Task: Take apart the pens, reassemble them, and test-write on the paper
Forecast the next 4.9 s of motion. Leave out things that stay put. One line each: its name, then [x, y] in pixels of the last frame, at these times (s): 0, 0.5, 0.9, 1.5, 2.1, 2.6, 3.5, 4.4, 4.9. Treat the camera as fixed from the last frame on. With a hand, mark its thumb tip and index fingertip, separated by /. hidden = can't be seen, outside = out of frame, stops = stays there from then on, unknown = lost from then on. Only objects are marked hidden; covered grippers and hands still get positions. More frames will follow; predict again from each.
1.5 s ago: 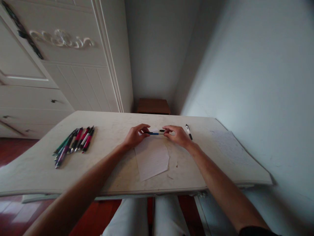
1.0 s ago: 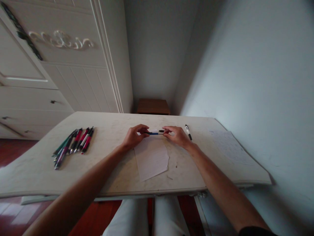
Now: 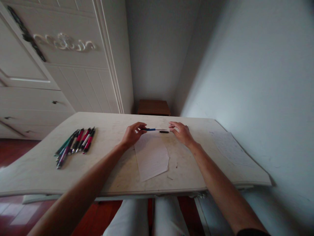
black pen grip section: [164, 132] [164, 132] [164, 132] [170, 128] [168, 129] [167, 128] [162, 131] stops
left hand: [147, 130]/[146, 126] [145, 128]/[144, 124] [144, 128]/[144, 124] [143, 127]/[144, 124] [144, 129]/[144, 125] [144, 129]/[145, 125] [148, 132]/[148, 128] [150, 132]/[149, 129] [150, 131]/[153, 131]
right hand: [170, 129]/[167, 123] [166, 135]/[163, 127] [168, 133]/[164, 128] [174, 127]/[172, 122] [172, 128]/[170, 123] [171, 128]/[169, 123] [164, 131]/[163, 126] [164, 130]/[163, 127] [163, 131]/[161, 130]

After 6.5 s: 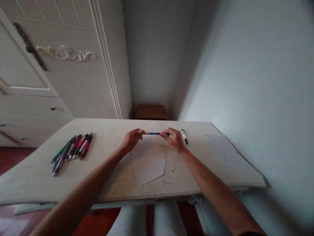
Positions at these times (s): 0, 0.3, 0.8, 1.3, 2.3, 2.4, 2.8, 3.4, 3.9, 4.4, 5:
left hand: [144, 131]/[144, 137] [147, 136]/[145, 132] [146, 134]/[145, 132] [146, 132]/[145, 138] [145, 130]/[146, 136] [147, 134]/[146, 134] [146, 131]/[147, 137] [148, 136]/[148, 135] [144, 129]/[143, 130] [144, 130]/[144, 132] [144, 132]/[144, 133]
right hand: [159, 134]/[161, 136] [160, 134]/[161, 136] [160, 134]/[161, 136] [159, 135]/[161, 136] [159, 134]/[161, 135] [159, 134]/[161, 136] [159, 134]/[161, 135] [160, 134]/[162, 141] [176, 122]/[170, 124] [168, 134]/[167, 133] [166, 136]/[163, 135]

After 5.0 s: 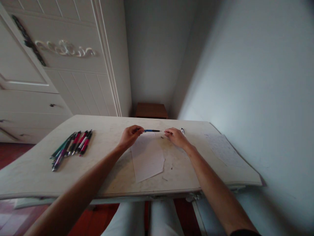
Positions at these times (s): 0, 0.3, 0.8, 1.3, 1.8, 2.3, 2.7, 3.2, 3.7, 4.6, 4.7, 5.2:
black pen grip section: [156, 130] [155, 130] [156, 132] [156, 133] [158, 134] [157, 134] [158, 131] [158, 130] [158, 132] [158, 133] [157, 133] [157, 138]
right hand: [165, 135]/[163, 134] [162, 138]/[161, 138] [162, 135]/[163, 133] [164, 135]/[163, 132] [162, 136]/[161, 134] [162, 134]/[159, 130] [163, 131]/[162, 128] [163, 130]/[162, 128] [162, 129]/[162, 128] [162, 134]/[160, 133] [160, 135]/[158, 134] [153, 141]/[151, 136]

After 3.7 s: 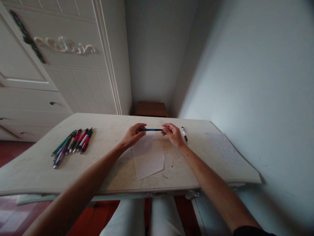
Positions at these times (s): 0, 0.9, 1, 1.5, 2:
blue pen: [152, 130] [152, 131] [151, 130] [151, 133] [158, 131]
black pen grip section: [158, 130] [159, 131] [158, 131] [157, 136] [157, 141]
left hand: [146, 132]/[147, 125] [146, 131]/[148, 129] [146, 130]/[147, 127] [150, 130]/[147, 125] [144, 123]/[143, 125]
right hand: [163, 128]/[162, 126] [162, 132]/[161, 131] [161, 133]/[159, 133] [153, 140]/[151, 134] [156, 137]/[160, 119]

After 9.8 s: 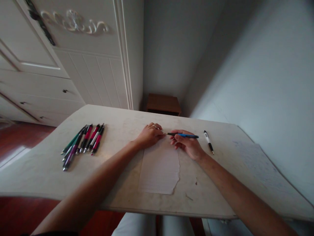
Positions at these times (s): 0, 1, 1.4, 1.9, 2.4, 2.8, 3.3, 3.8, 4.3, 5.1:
blue pen: [185, 135] [185, 141] [187, 141] [186, 141] [186, 142] [190, 138] [187, 140] [185, 142] [183, 144] [185, 141]
black pen grip section: [173, 134] [175, 143] [176, 143] [175, 144] [176, 145] [179, 142] [176, 144] [175, 144] [173, 142] [176, 140]
small pen tip cone: [166, 134] [171, 144] [172, 144] [170, 144] [170, 145] [173, 144] [171, 144] [168, 144] [167, 141] [170, 141]
right hand: [176, 136]/[172, 133] [172, 144]/[173, 144] [173, 143]/[174, 144] [173, 143]/[173, 144] [172, 144]/[173, 146] [175, 141]/[176, 143] [173, 143]/[174, 144] [172, 143]/[171, 144] [171, 145]/[169, 141] [173, 141]/[170, 141]

